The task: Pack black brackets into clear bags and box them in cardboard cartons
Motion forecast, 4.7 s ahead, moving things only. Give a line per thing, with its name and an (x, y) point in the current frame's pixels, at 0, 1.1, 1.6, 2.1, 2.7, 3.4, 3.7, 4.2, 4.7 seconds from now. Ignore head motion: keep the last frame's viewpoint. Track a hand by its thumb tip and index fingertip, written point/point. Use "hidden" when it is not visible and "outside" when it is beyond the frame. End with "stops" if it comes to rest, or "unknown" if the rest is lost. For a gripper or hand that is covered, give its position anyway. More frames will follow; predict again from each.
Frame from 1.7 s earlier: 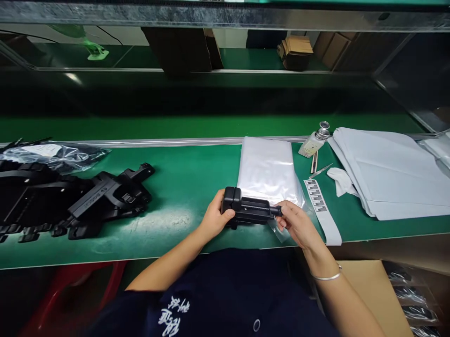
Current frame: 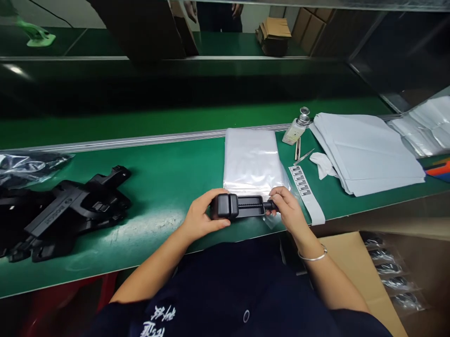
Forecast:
black clamp bracket with knobs: (241, 206) (231, 203) (229, 200) (229, 197) (231, 194) (233, 193) (235, 193) (237, 194) (224, 188)
left hand: (230, 219)/(225, 192) (213, 190)/(215, 186) (211, 187)/(214, 182) (204, 181)/(213, 181) (206, 184)/(215, 179) (210, 188)/(216, 180) (213, 193)/(216, 179) (214, 196)/(215, 180) (195, 175)/(209, 177)
right hand: (272, 196)/(268, 198) (267, 195)/(262, 191) (258, 196)/(258, 207) (257, 194)/(254, 193) (255, 189)/(252, 194) (261, 185)/(258, 189) (262, 184)/(259, 185) (261, 186)/(256, 186) (251, 195)/(249, 186)

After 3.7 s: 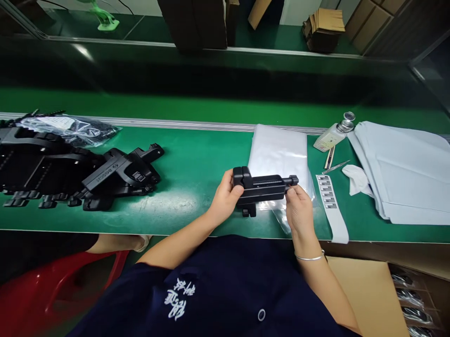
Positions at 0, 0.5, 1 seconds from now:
black clamp bracket with knobs: (259, 189) (262, 190) (249, 182)
left hand: (242, 185)/(243, 172) (243, 188)/(242, 172) (225, 164)/(235, 169)
right hand: (289, 186)/(284, 187) (288, 187)/(281, 187) (276, 195)/(274, 185)

